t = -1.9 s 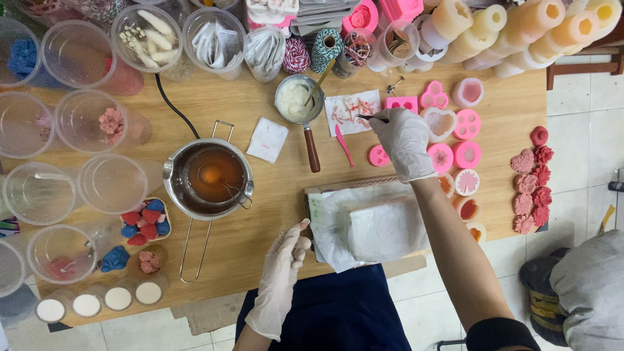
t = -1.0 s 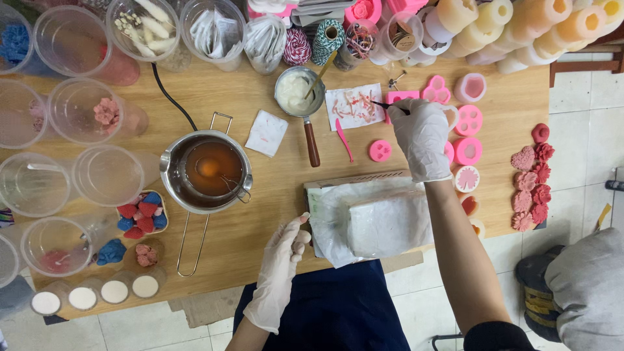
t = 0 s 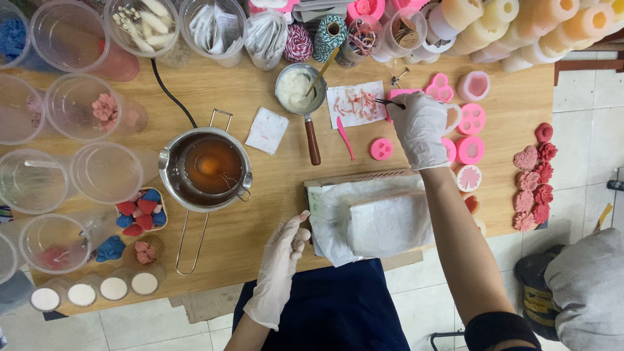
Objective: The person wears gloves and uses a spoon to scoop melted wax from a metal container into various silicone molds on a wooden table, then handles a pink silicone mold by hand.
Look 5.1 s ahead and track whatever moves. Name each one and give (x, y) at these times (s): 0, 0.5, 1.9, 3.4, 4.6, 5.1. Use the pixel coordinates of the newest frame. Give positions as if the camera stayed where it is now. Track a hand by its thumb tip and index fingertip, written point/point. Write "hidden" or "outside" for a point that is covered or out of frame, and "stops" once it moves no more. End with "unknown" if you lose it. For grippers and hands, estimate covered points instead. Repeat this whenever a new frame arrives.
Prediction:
black tweezers: (389, 102) (395, 100) (360, 134) (361, 124) stops
round pink four-cavity silicone mold: (471, 118) (471, 118) (471, 118) (466, 114) (395, 265) (386, 205)
right hand: (389, 106)/(397, 103) (397, 104)/(403, 103) (359, 132)/(374, 126) (460, 127)/(493, 106) (424, 286)/(414, 267) (410, 209)/(402, 200)

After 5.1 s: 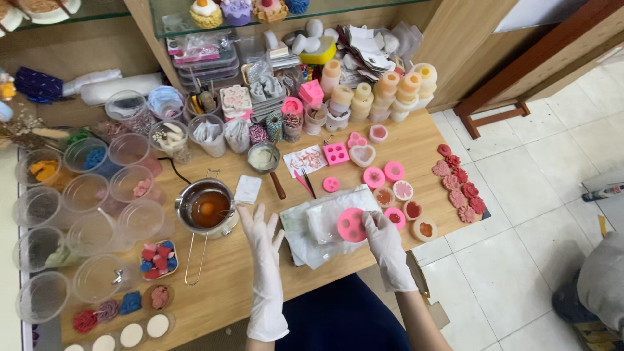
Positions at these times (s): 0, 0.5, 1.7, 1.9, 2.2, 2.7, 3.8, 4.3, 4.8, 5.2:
round pink four-cavity silicone mold: (353, 225) (348, 216) (348, 216) (348, 216) (348, 216) (349, 212) (358, 229) (364, 230) (358, 223) (356, 225)
left hand: (258, 228)/(241, 207) (271, 188)/(260, 172) (439, 301)/(433, 287) (419, 285)/(418, 280) (413, 295)/(412, 288) (328, 223)/(324, 216) (345, 217)/(352, 219) (354, 215)/(355, 216) (337, 209)/(343, 216) (334, 210)/(342, 215)
right hand: (363, 213)/(359, 215) (326, 260)/(337, 229) (456, 199)/(440, 176) (437, 186)/(421, 162) (409, 179)/(386, 160) (338, 232)/(356, 194) (372, 219)/(364, 216) (367, 218)/(361, 206) (361, 220)/(354, 211) (362, 221)/(353, 213)

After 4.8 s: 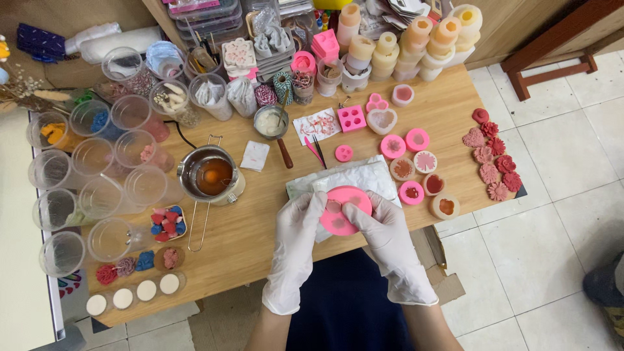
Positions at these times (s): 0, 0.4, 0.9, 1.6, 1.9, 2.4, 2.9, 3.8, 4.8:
round pink four-cavity silicone mold: (345, 211) (343, 211) (342, 206) (335, 194) (338, 194) (333, 194) stops
small pink wax flower: (333, 207) (332, 206) (332, 201) (337, 196) (339, 198) (342, 195) (318, 205) (152, 270) hidden
left hand: (320, 196)/(329, 203) (318, 195)/(330, 200) (319, 193)/(330, 193) (322, 193)/(326, 194) (323, 190)/(329, 189) (328, 191)/(315, 184) (311, 211)/(314, 200) (154, 277)/(147, 270) (181, 262)/(176, 260)
right hand: (347, 209)/(342, 196) (349, 208)/(342, 197) (343, 202)/(342, 191) (336, 208)/(348, 193) (337, 207)/(347, 191) (341, 205)/(350, 191) (317, 217)/(322, 202) (300, 234)/(293, 208) (299, 239)/(287, 220)

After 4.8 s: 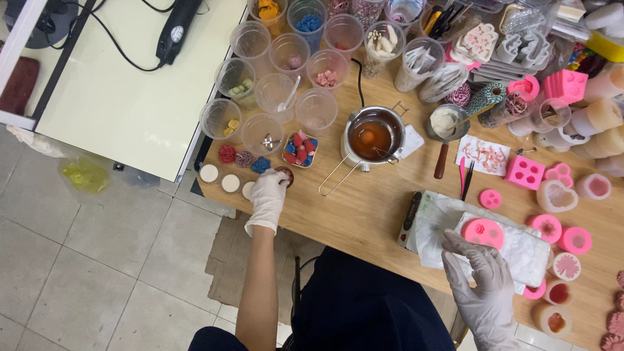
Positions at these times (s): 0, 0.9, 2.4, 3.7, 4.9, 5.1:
round pink four-cavity silicone mold: (483, 236) (483, 236) (495, 266) (498, 263) (476, 244) (486, 248)
small pink wax flower: hidden hidden (503, 256) (508, 253) (534, 268) (532, 271)
left hand: (287, 182)/(284, 177) (388, 221)/(386, 207) (503, 243)/(499, 243) (497, 239)/(496, 246) (479, 235)/(476, 222) (485, 243)/(485, 229)
right hand: (445, 257)/(451, 234) (455, 253)/(519, 235) (525, 266)/(514, 257) (528, 258)/(522, 251) (522, 274)/(552, 270) (519, 275)/(550, 271)

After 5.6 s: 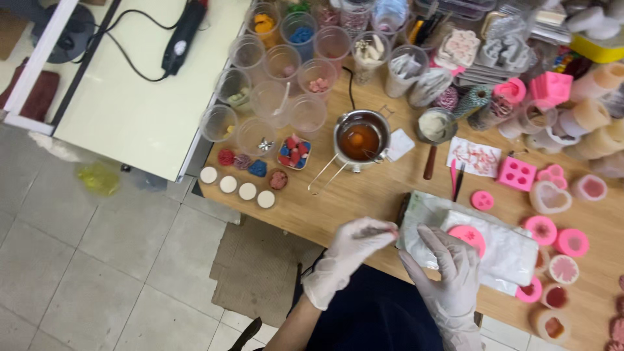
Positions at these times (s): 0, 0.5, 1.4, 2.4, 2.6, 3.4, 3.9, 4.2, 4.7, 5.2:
round pink four-cavity silicone mold: (466, 242) (466, 242) (466, 242) (479, 252) (481, 254) (489, 257) (482, 263) (482, 257) (500, 252) (484, 241)
small pink wax flower: (394, 233) (283, 174) hidden hidden hidden hidden hidden hidden hidden hidden
small pink wax flower: hidden hidden hidden hidden hidden (502, 256) (496, 256) (498, 251) (516, 257) (521, 263)
left hand: (384, 236)/(385, 228) (281, 175)/(276, 171) (247, 169)/(243, 163) (487, 246)/(492, 239) (486, 238)/(492, 236) (500, 243)/(506, 237) (494, 241)/(500, 245) (490, 239)/(496, 239) (493, 235)/(497, 231) (483, 225)/(484, 220)
right hand: (407, 255)/(426, 231) (430, 258)/(442, 234) (476, 260)/(514, 241) (496, 255)/(499, 244) (502, 260)/(495, 251) (524, 261)/(511, 255) (517, 262)/(506, 259) (513, 255)/(510, 251) (497, 261)/(531, 255) (508, 266)/(543, 264)

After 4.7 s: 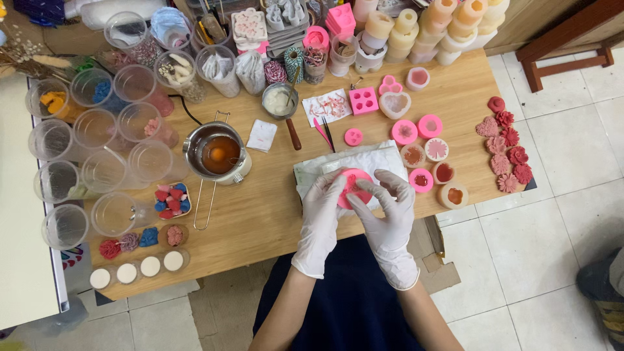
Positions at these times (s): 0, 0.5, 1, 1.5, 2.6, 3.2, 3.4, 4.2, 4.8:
small pink wax flower: (357, 187) (362, 190) (349, 198) (193, 237) hidden hidden hidden hidden hidden
left hand: (341, 178)/(344, 172) (338, 171)/(339, 166) (330, 187)/(333, 176) (198, 244)/(192, 238) (157, 250)/(154, 242) (156, 251)/(156, 243) (152, 249)/(149, 242) (130, 253)/(133, 243) (355, 190)/(357, 181)
right hand: (349, 199)/(362, 180) (358, 197)/(372, 182) (347, 207)/(356, 190) (299, 245)/(298, 218) (310, 239)/(304, 220) (317, 234)/(310, 218) (324, 228)/(316, 214) (337, 205)/(366, 163) (366, 219)/(373, 178)

